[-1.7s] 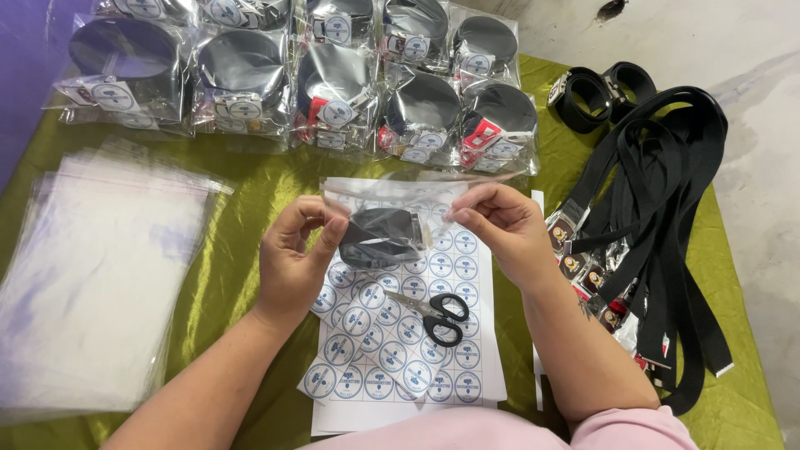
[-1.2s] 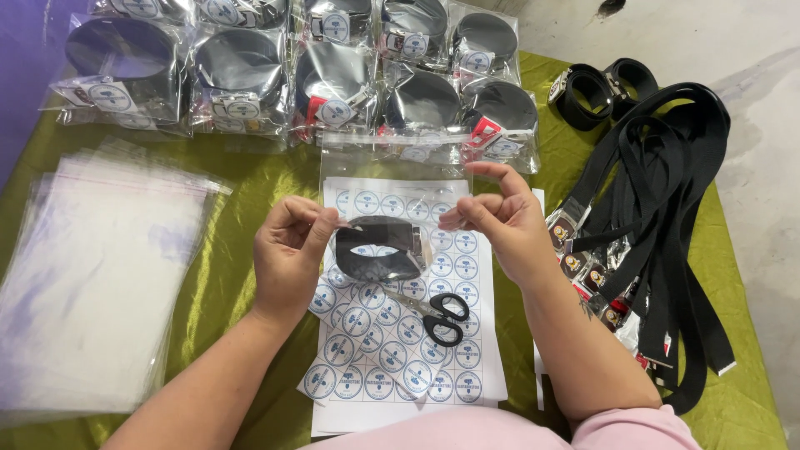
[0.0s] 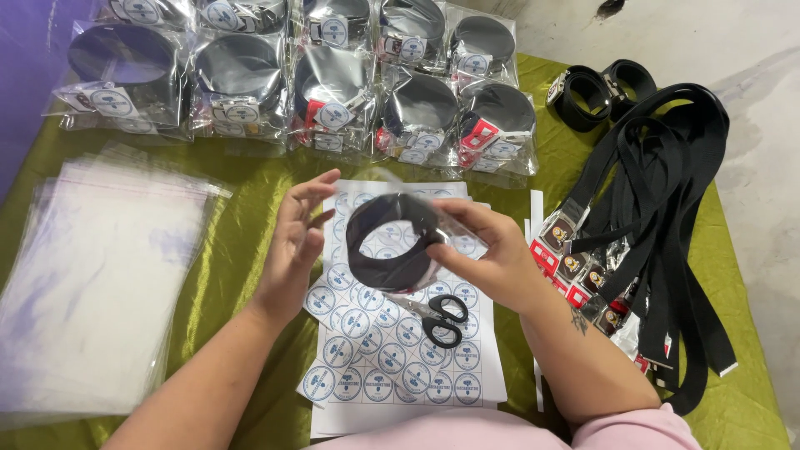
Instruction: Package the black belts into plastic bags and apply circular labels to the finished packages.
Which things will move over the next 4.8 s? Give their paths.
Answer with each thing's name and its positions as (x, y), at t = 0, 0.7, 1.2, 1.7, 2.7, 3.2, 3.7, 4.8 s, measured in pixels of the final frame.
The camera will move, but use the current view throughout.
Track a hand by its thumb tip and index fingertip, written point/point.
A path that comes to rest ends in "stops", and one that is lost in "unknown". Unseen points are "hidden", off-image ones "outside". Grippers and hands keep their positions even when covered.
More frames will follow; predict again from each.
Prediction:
coiled black belt in clear bag with red tag: (395, 241) (383, 222) (379, 208) (178, 43) outside outside (146, 7) (146, 7)
left hand: (321, 231)/(338, 198) (354, 222)/(356, 215) (345, 218)/(336, 194) (207, 83)/(171, 31) outside (159, 12)/outside (168, 1)/outside (396, 224)/(399, 198)
right hand: (426, 252)/(425, 206) (427, 221)/(412, 209) (436, 207)/(419, 187) (390, 254)/(381, 230) (388, 253)/(382, 230) (387, 252)/(381, 231) (386, 256)/(380, 232) (541, 207)/(547, 194)

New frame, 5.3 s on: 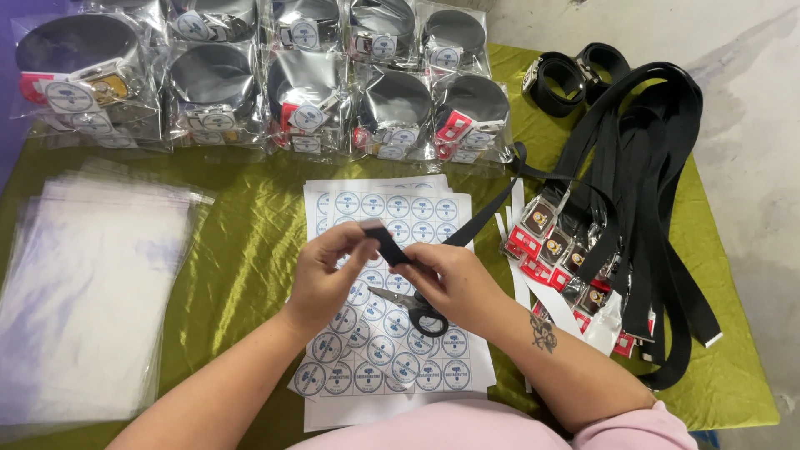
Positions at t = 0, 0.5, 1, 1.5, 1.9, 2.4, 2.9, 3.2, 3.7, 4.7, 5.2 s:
black belt with silver buckle: (469, 231) (374, 218) (530, 256) (521, 253) (443, 258) (436, 261) (429, 254) (435, 236) (434, 235) (433, 238) (423, 224)
left hand: (371, 237)/(381, 237) (165, 176)/(178, 180) (286, 184)/(293, 173) (368, 231)/(370, 206) (360, 240)/(365, 218) (333, 227)/(337, 205) (327, 222)/(338, 198) (346, 254)/(358, 212) (352, 256)/(359, 206) (346, 249)/(365, 227) (363, 256)/(366, 245)
right hand: (401, 264)/(397, 264) (503, 216)/(498, 213) (667, 192)/(654, 194) (570, 217)/(545, 222) (500, 234)/(491, 222) (494, 223)/(477, 209) (430, 287)/(401, 266) (448, 263)/(432, 256) (440, 250)/(434, 238) (464, 232)/(464, 224) (448, 248)/(448, 243)

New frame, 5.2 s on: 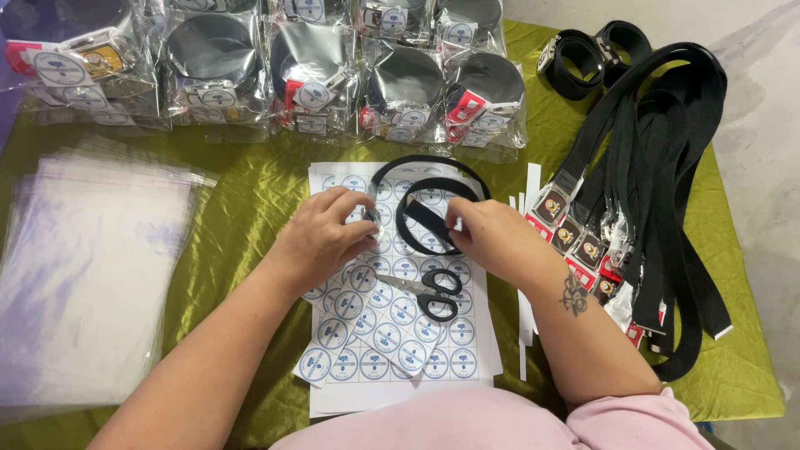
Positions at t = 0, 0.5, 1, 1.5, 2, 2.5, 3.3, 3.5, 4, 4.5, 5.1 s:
black belt with silver buckle: (431, 209) (428, 206) (429, 208) (427, 207) (427, 211) (443, 205) (422, 212) (412, 214) (406, 217) (403, 216) (408, 210)
left hand: (368, 241)/(372, 229) (381, 247)/(392, 234) (382, 245)/(389, 231) (381, 245)/(391, 228) (386, 250)/(393, 233) (386, 259)/(390, 241) (375, 256)/(395, 236) (375, 248)/(392, 234) (385, 250)/(396, 233) (383, 219)/(370, 218) (374, 244)/(376, 221)
right hand: (456, 234)/(456, 229) (429, 244)/(423, 228) (449, 249)/(443, 225) (461, 236)/(456, 233) (429, 237)/(422, 234) (468, 191)/(476, 175) (466, 221)/(448, 206) (446, 233)/(439, 221) (432, 236)/(430, 224) (416, 213)/(415, 174) (416, 222)/(416, 210)

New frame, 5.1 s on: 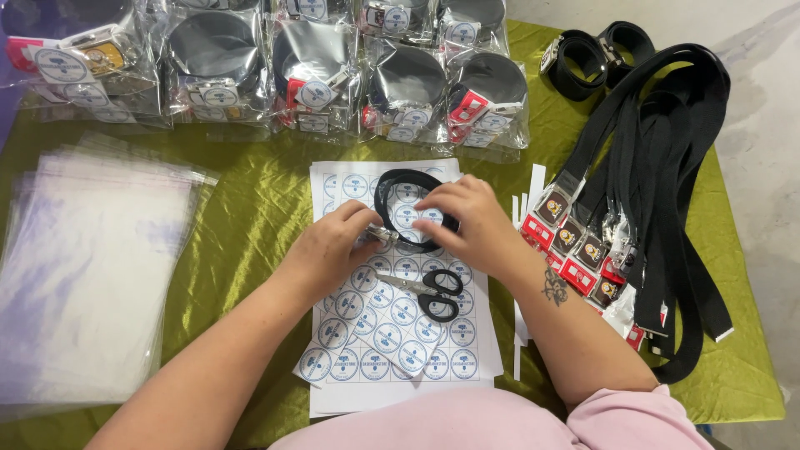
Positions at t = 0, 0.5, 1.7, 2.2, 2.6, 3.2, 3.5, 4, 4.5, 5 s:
black belt with silver buckle: (410, 211) (410, 214) (407, 200) (409, 201) (407, 213) (400, 218) (401, 217) (396, 213) (389, 214) (389, 212)
clear plastic bag: hidden hidden hidden hidden hidden hidden hidden hidden (80, 278) (55, 280)
left hand: (376, 245)/(378, 222) (359, 233)/(378, 212) (344, 219)/(351, 200) (343, 214)/(353, 204) (303, 193)/(313, 187) (335, 210)/(339, 206) (359, 229)/(367, 195) (344, 236)/(349, 188) (182, 240)/(131, 210) (182, 244)/(166, 226)
right hand: (419, 223)/(418, 212) (413, 236)/(416, 231) (414, 246)/(411, 222) (413, 239)/(404, 229) (425, 248)/(412, 238) (423, 251)/(412, 245) (439, 228)/(429, 233) (395, 241)/(405, 221) (399, 242)/(399, 228) (396, 244)/(396, 223)

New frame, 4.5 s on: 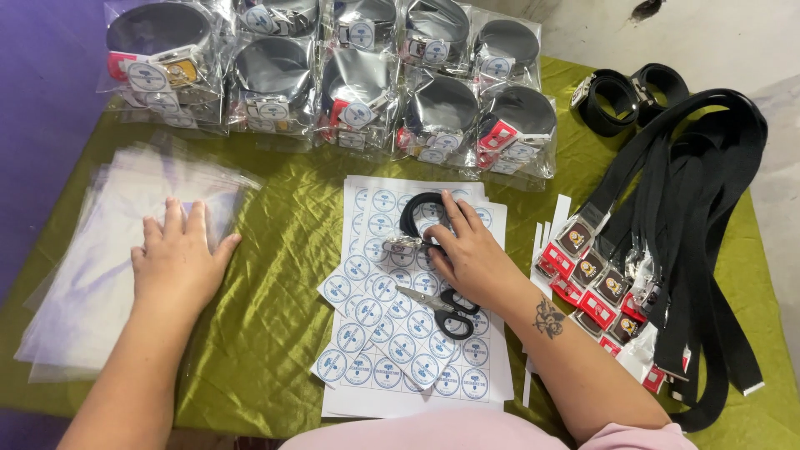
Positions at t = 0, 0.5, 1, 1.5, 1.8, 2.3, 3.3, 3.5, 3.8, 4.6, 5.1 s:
black belt with silver buckle: (422, 225) (422, 223) (419, 221) (415, 220) (414, 220) (412, 229) (382, 246) (379, 238) (386, 223) (400, 229) (388, 222)
clear plastic bag: (144, 256) (124, 255) (176, 249) (266, 245) (275, 245) (281, 239) (319, 218) (332, 224) (371, 226) (426, 245) (408, 239)
left hand: (234, 231)/(192, 200) (231, 235)/(219, 218) (240, 245)/(236, 261) (301, 282)/(302, 267) (300, 310)/(312, 270) (291, 290)/(313, 277) (353, 290)/(383, 244) (388, 286)/(420, 247) (460, 312)/(496, 284) (420, 261)/(439, 239) (347, 220)/(381, 202)
right hand: (431, 253)/(431, 240) (427, 255)/(429, 234) (431, 245)/(430, 216) (429, 241)/(428, 223) (427, 244)/(429, 225) (430, 249)/(429, 233) (402, 268)/(405, 252) (406, 267)/(400, 241) (405, 255)/(407, 218) (411, 267)/(416, 229) (403, 280)/(406, 248)

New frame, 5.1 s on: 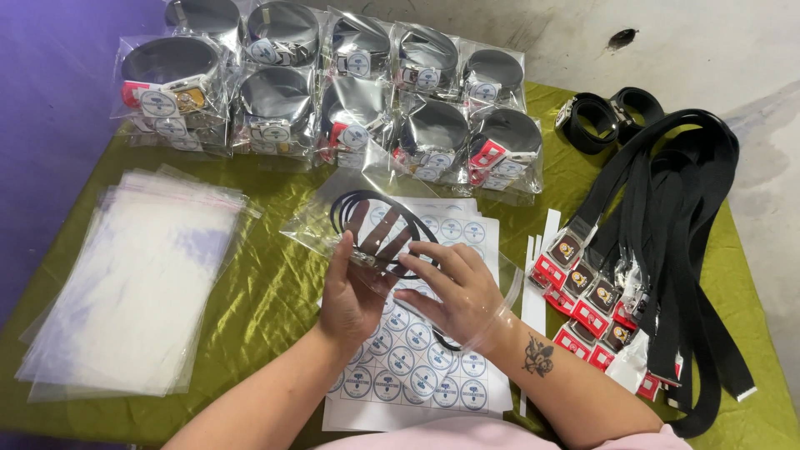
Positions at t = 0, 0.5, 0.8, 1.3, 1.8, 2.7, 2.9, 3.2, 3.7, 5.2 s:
black belt with silver buckle: (381, 233) (393, 225) (393, 228) (397, 235) (395, 231) (407, 222) (405, 215) (386, 227) (383, 226) (382, 234)
clear plastic bag: (400, 246) (409, 251) (411, 252) (414, 254) (421, 254) (448, 240) (442, 229) (424, 232) (425, 230) (422, 242)
cut sheet of round blue labels: (390, 340) (390, 340) (390, 340) (390, 340) (390, 340) (390, 340) (390, 340) (390, 340) (390, 340) (387, 252)
left hand: (343, 232)/(375, 215) (378, 246)/(391, 209) (416, 279)/(402, 226) (328, 231)/(388, 210) (386, 248)/(414, 222) (373, 219)/(386, 217) (370, 214)/(387, 216) (365, 226)/(355, 211) (355, 234)/(341, 203) (387, 293)/(374, 302)
right hand: (397, 288)/(398, 256) (415, 271)/(401, 254) (415, 273)/(403, 255) (403, 278)/(408, 266) (406, 284)/(402, 270) (433, 251)/(426, 221) (434, 249)/(434, 200) (431, 254)/(425, 218) (499, 216)/(484, 209) (470, 369)/(457, 376)

